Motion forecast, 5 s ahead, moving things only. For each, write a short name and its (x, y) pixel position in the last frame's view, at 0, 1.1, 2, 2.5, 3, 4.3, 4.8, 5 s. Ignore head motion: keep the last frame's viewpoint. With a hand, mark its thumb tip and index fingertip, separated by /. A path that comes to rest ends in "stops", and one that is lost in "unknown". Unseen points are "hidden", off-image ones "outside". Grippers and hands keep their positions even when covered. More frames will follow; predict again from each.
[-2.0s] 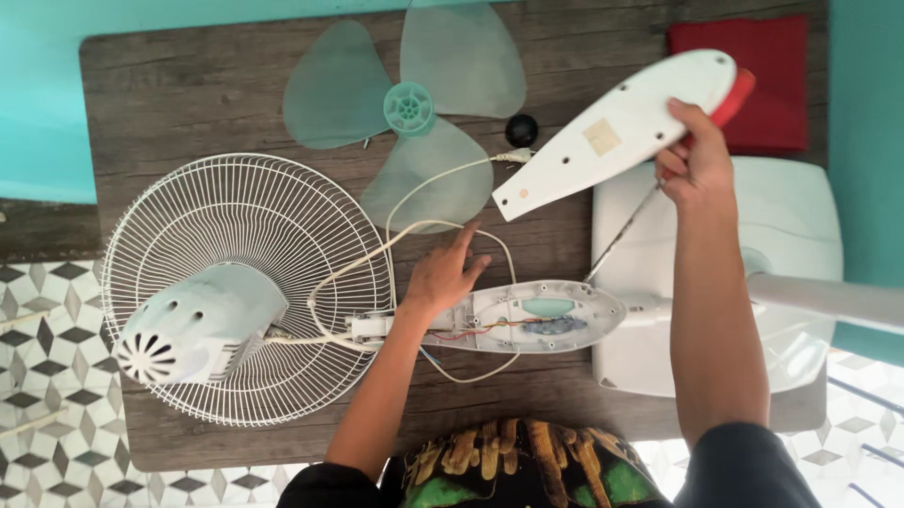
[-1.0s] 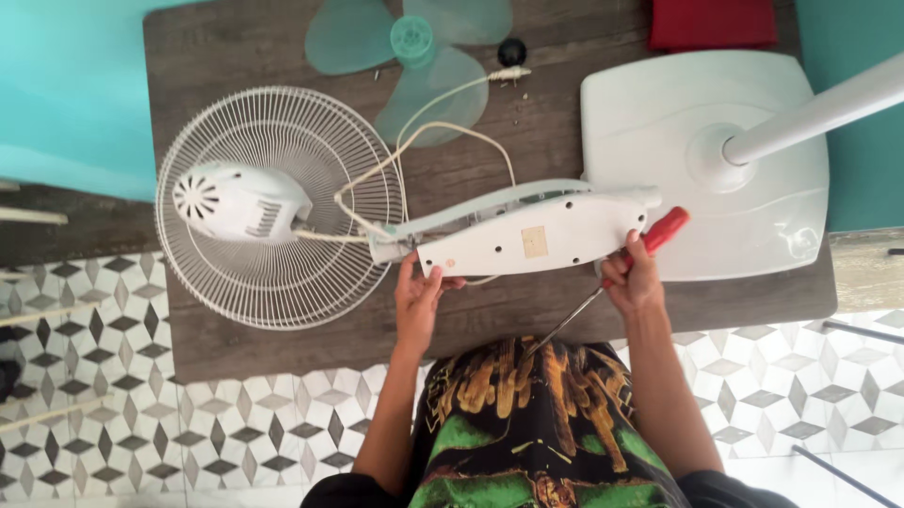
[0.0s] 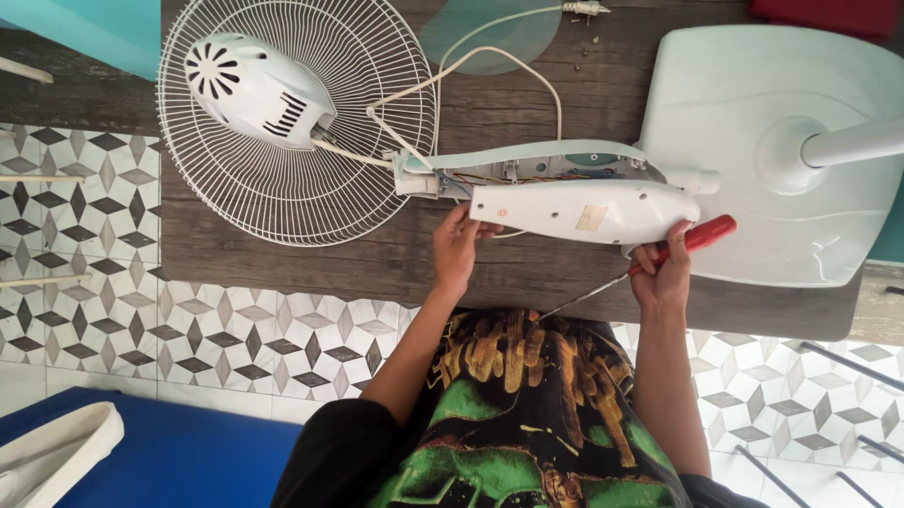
white plastic housing cover: (586, 212) (592, 190) (550, 255) (517, 248) (488, 263) stops
red-handled screwdriver: (653, 262) (658, 249) (653, 271) (616, 250) (653, 208) (636, 239) (634, 240) (629, 235)
white fan head with grille and neck housing: (370, 158) (370, 158) (365, 167) (357, 156) (379, 174) (339, 185) stops
white power cord with plug: (487, 49) (487, 49) (495, 75) (507, 63) (593, 81) (622, 94) stops
left hand: (480, 215)/(488, 207) (477, 208)/(459, 129) (450, 143)/(438, 143) (480, 126)/(473, 129) (631, 303)/(614, 263) (462, 237)/(475, 228) (496, 256)/(505, 216) (542, 254)/(536, 203)
right hand: (687, 223)/(671, 223) (693, 202)/(683, 205) (618, 251)/(646, 228) (583, 246)/(600, 230) (659, 158)/(606, 157) (602, 225)/(611, 213) (599, 218)/(605, 211) (592, 217)/(600, 207)

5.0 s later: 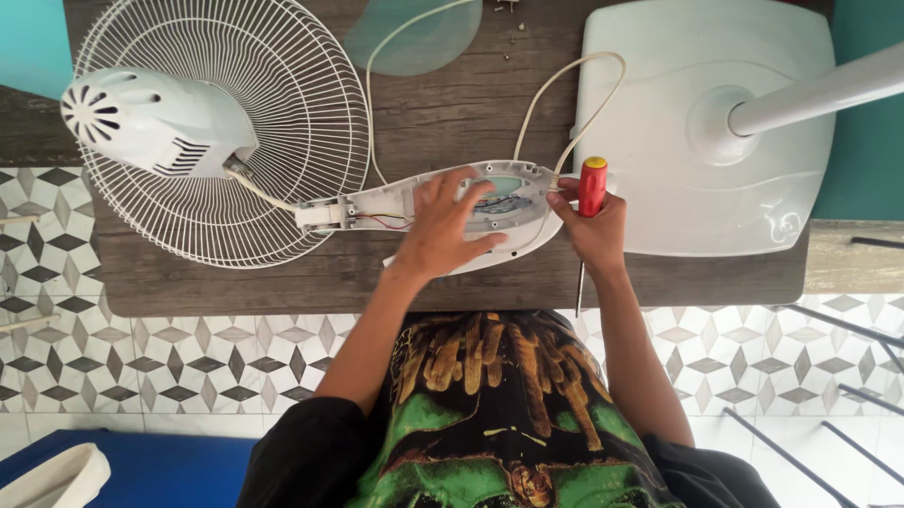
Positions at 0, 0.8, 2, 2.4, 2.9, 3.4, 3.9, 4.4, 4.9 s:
red-handled screwdriver: (589, 212) (573, 167) (554, 164) (563, 170) (561, 173) (558, 172) (593, 186) (627, 199) (662, 204)
left hand: (502, 241)/(489, 190) (527, 198)/(523, 173) (538, 219)/(521, 189) (547, 241)/(533, 195) (537, 239)/(537, 200) (536, 238)/(535, 195) (536, 239)/(530, 192) (545, 206)/(527, 163) (553, 160)/(540, 167)
right hand: (549, 197)/(558, 186) (546, 170)/(554, 159) (530, 180)/(542, 190) (536, 186)/(530, 193) (534, 193)/(533, 199) (529, 193)/(534, 198) (551, 220)/(558, 190) (579, 226)/(584, 191) (602, 206)/(623, 161)

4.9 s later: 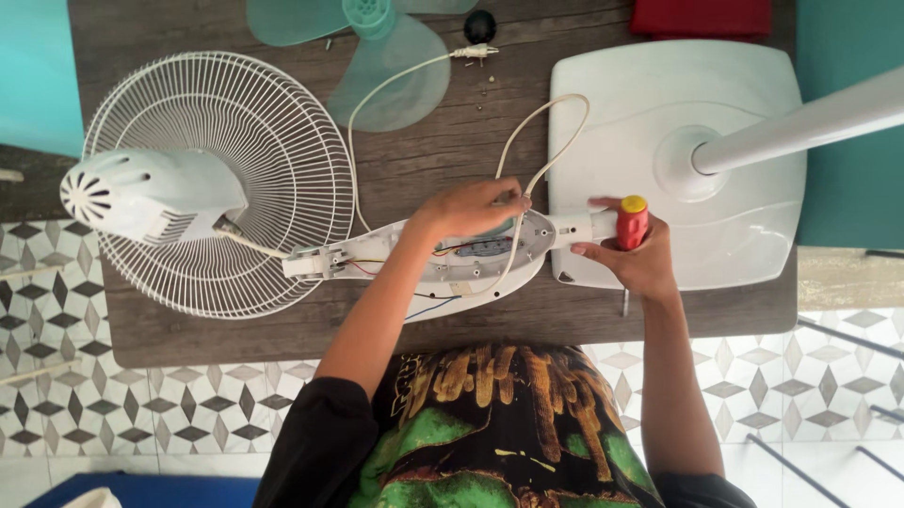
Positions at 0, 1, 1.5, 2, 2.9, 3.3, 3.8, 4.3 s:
white plastic housing cover: (463, 295) (463, 295) (463, 295) (463, 295) (463, 295) (463, 295) (463, 295) (463, 269)
red-handled screwdriver: (630, 243) (562, 220) (561, 223) (555, 233) (557, 241) (562, 242) (576, 261) (593, 286)
white fan head with grille and neck housing: (274, 246) (304, 178) (307, 180) (276, 209) (257, 218) (255, 227) (265, 232) (261, 210)
white power cord with plug: (537, 113) (548, 80) (544, 85) (524, 84) (512, 108) (517, 100) (519, 100) (523, 92)
left hand: (524, 205)/(515, 210) (532, 159)/(524, 173) (533, 157)/(528, 164) (465, 275)/(460, 251) (418, 251)/(425, 239) (421, 259)/(408, 241) (420, 253)/(406, 236) (432, 274)/(406, 247)
right hand: (573, 247)/(591, 203) (528, 188)/(541, 192) (539, 186)/(547, 190) (546, 189)/(549, 210) (560, 196)/(564, 218) (559, 199)/(563, 213) (578, 223)/(574, 216) (609, 253)/(599, 251)

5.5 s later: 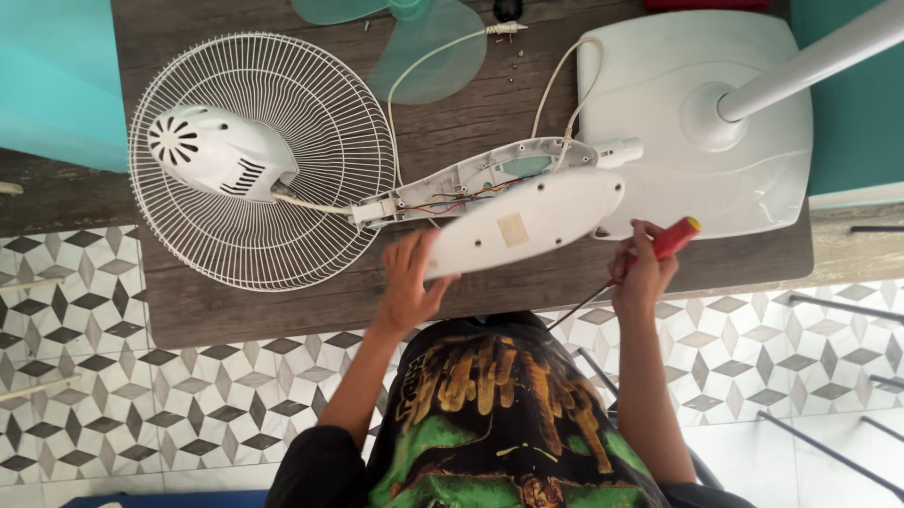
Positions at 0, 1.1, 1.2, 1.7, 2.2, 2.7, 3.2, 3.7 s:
white plastic housing cover: (523, 226) (516, 219) (515, 217) (520, 206) (521, 187) (515, 188) (517, 193) (523, 197)
red-handled screwdriver: (633, 265) (612, 246) (613, 244) (645, 215) (648, 184) stops
white fan head with grille and neck housing: (333, 203) (333, 203) (333, 203) (333, 203) (329, 213) (321, 227) (325, 225) (343, 228)
left hand: (458, 275)/(437, 233) (452, 260)/(418, 218) (452, 260)/(419, 220) (451, 250)/(424, 206) (452, 236)/(422, 190) (451, 236)/(419, 188) (448, 244)/(426, 195) (451, 244)/(428, 193)
right hand: (640, 228)/(638, 221) (609, 203)/(614, 183) (605, 208)/(615, 181) (595, 231)/(629, 180) (595, 207)/(630, 159) (595, 203)/(626, 152) (601, 213)/(630, 162) (599, 216)/(626, 161)

